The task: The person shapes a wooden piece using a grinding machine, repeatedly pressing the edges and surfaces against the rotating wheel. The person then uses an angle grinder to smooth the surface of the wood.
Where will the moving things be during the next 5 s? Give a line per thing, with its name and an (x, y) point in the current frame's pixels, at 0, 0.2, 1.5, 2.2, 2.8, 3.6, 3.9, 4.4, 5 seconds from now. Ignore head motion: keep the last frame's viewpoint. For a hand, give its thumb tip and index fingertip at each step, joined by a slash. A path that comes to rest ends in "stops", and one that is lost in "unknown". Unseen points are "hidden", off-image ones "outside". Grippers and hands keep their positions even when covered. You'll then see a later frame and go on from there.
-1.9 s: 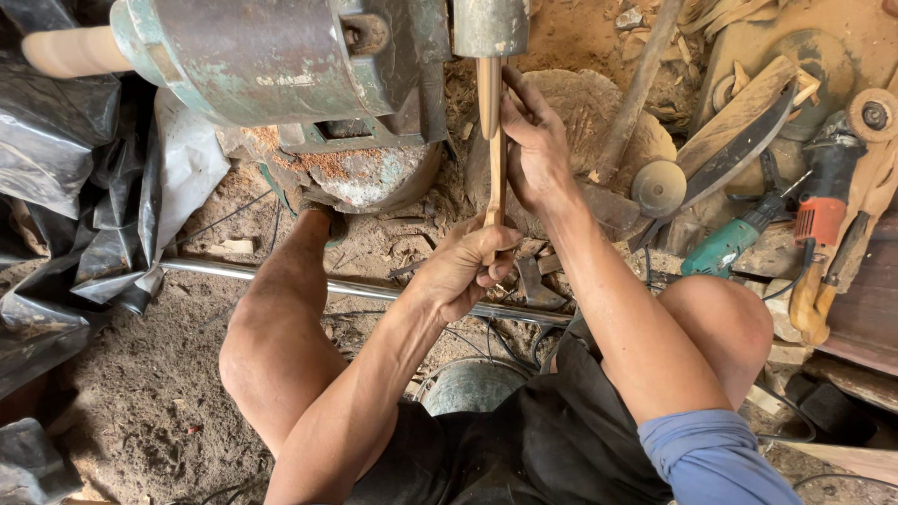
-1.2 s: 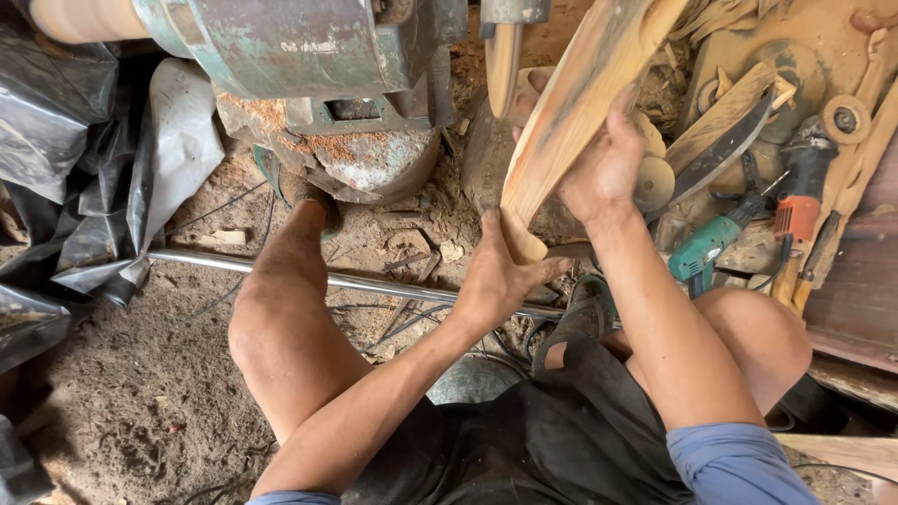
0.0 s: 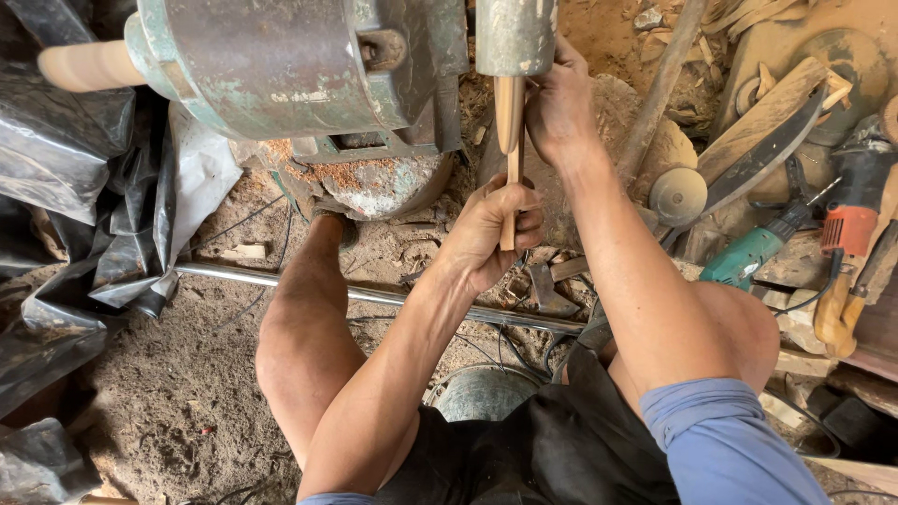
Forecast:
carved wooden knife sheath: (516, 140) (515, 141) (516, 170) (516, 164) (516, 155) (575, 133) (587, 136) (572, 120) (528, 155)
left hand: (534, 195)/(523, 182) (532, 210)/(521, 197) (527, 314)/(522, 272) (528, 313)/(521, 275) (527, 295)/(522, 257) (573, 336)/(512, 279) (580, 331)/(504, 261) (575, 311)/(518, 258) (552, 196)/(538, 176)
right hand: (526, 54)/(518, 25) (522, 70)/(520, 35) (518, 157)/(516, 126) (517, 150)/(515, 113) (517, 135)/(513, 99) (603, 163)/(550, 130) (624, 160)/(559, 130) (615, 129)/(557, 101) (548, 58)/(538, 26)

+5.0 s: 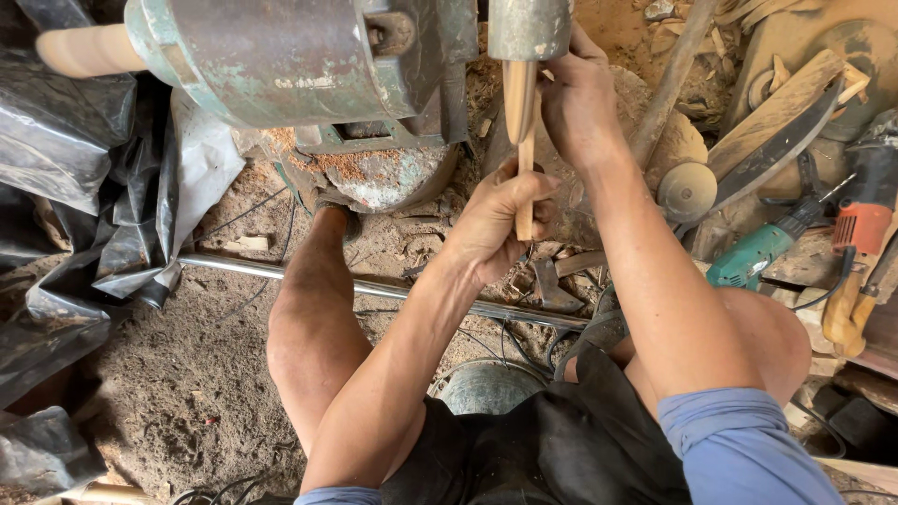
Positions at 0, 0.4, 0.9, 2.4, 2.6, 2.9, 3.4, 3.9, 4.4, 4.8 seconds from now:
carved wooden knife sheath: (528, 143) (523, 137) (517, 139) (607, 134) (631, 132) (640, 136) (640, 142) (650, 137) (668, 129) (730, 100)
left hand: (551, 183)/(537, 164) (539, 182)/(529, 173) (531, 230)/(521, 214) (576, 308)/(514, 242) (560, 298)/(558, 271) (571, 296)/(581, 274) (579, 289)/(590, 270) (579, 277)/(588, 254) (585, 276)/(594, 251) (569, 276)/(577, 250)
right hand: (549, 44)/(539, 11) (526, 60)/(522, 21) (522, 95)/(515, 64) (638, 131)/(585, 100) (701, 123)/(612, 91) (719, 114)/(623, 81) (730, 117)/(628, 81) (693, 124)/(631, 103) (737, 110)/(677, 82) (787, 114)/(757, 90)

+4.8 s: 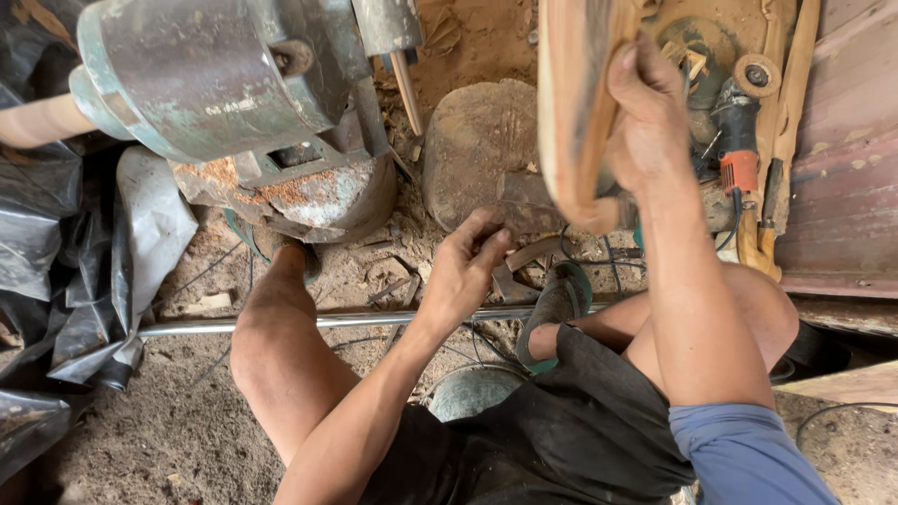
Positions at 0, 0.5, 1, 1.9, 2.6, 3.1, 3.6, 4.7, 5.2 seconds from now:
carved wooden knife sheath: (582, 56) (542, 223) (519, 174) (512, 178) (513, 180) (521, 178) (522, 182) (522, 187) (530, 181)
left hand: (502, 238)/(506, 216) (450, 308)/(475, 251) (492, 291)/(491, 258) (495, 292)/(492, 260) (500, 298)/(501, 268) (509, 311)/(510, 277) (517, 313)/(513, 279) (522, 316)/(516, 269) (522, 319)/(520, 273)
right hand: (624, 56)/(601, 44) (526, 194)/(524, 180) (556, 206)/(542, 176) (543, 223)/(526, 214) (552, 193)/(535, 165) (560, 178)/(569, 123) (554, 182)/(564, 127) (550, 183)/(557, 124) (562, 159)/(560, 115)

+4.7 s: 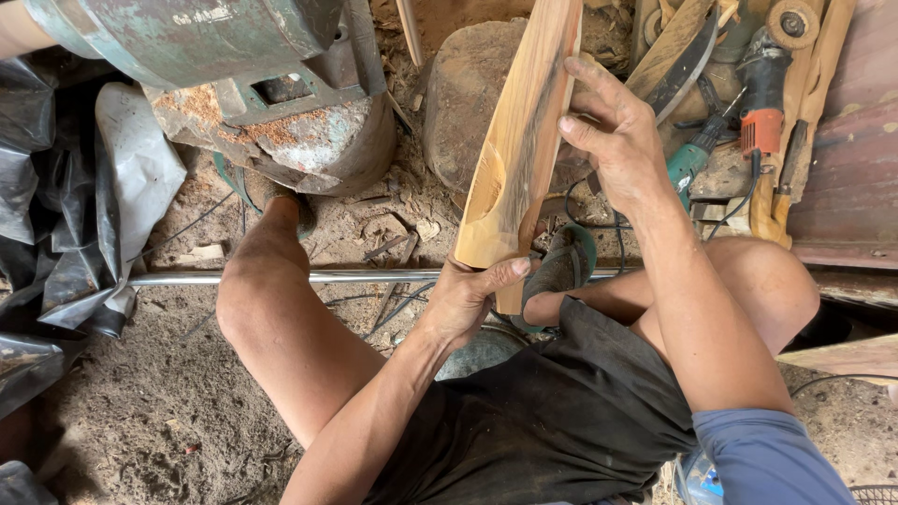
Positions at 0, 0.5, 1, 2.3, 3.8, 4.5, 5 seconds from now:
carved wooden knife sheath: (530, 129) (539, 122) (525, 120) (494, 49) (450, 31) (446, 71) (442, 78)
left hand: (524, 265)/(520, 219) (524, 268)/(523, 224) (541, 267)/(466, 197) (488, 148)/(465, 140) (495, 124)/(472, 113) (472, 101)/(456, 99) (473, 143)/(449, 134)
right hand: (560, 126)/(572, 62) (575, 99)/(575, 52) (548, 106)/(555, 55) (519, 44)/(503, 12) outside outside (451, 23)/(435, 5)

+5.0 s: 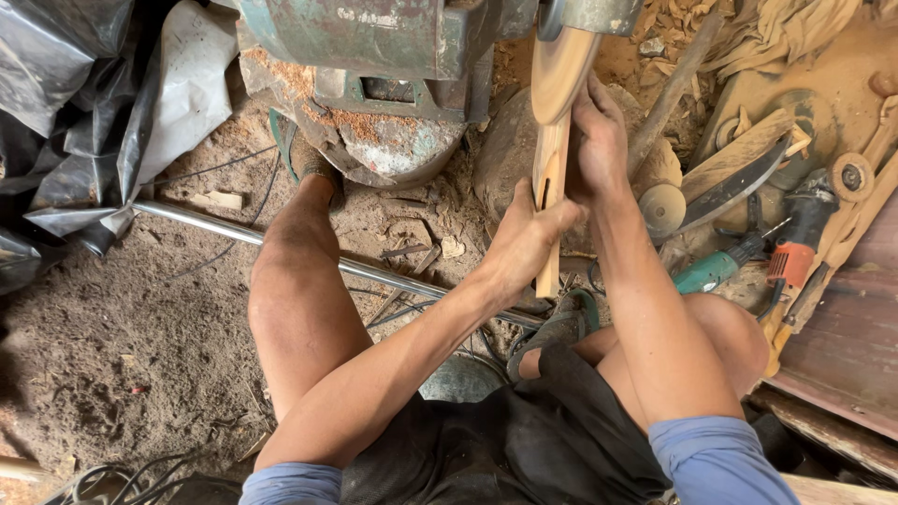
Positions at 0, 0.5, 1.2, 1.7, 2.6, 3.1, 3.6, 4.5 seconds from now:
carved wooden knife sheath: (553, 137) (557, 135) (556, 135) (550, 137) (571, 161) (577, 134) (566, 138) (551, 143)
left hand: (576, 220)/(535, 187) (584, 205)/(540, 176) (583, 185)/(546, 163) (578, 204)/(544, 174) (575, 291)/(514, 231) (590, 204)/(539, 171) (587, 181)/(551, 152) (568, 233)/(529, 199)
right hand: (579, 88)/(565, 62) (580, 84)/(568, 58) (579, 73)/(566, 53) (571, 86)/(565, 61) (621, 139)/(570, 121) (618, 78)/(596, 45) (600, 68)/(588, 42) (586, 109)/(567, 86)

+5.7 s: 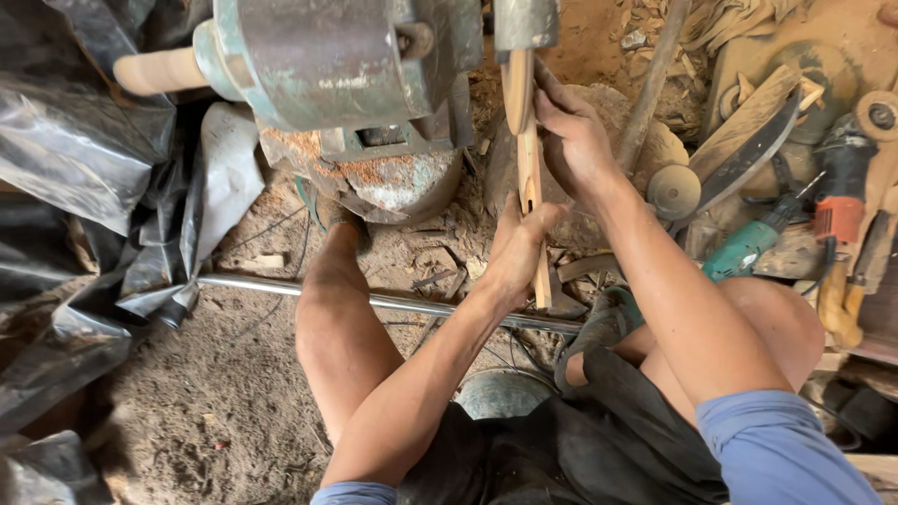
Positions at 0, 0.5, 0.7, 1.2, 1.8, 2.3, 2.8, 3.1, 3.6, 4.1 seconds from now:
carved wooden knife sheath: (528, 140) (527, 128) (523, 129) (518, 166) (600, 181) (613, 177) (608, 175) stops
left hand: (559, 211)/(527, 194) (559, 194)/(536, 175) (556, 203)/(539, 191) (553, 268)/(535, 242) (564, 270)/(547, 244) (564, 256)/(574, 247) (557, 244)/(570, 236) stops
right hand: (541, 99)/(533, 63) (534, 79)/(523, 52) (529, 88)/(525, 59) (523, 151)/(512, 132) (657, 143)/(614, 136) (684, 126)/(620, 110) (673, 117)/(613, 104) stops

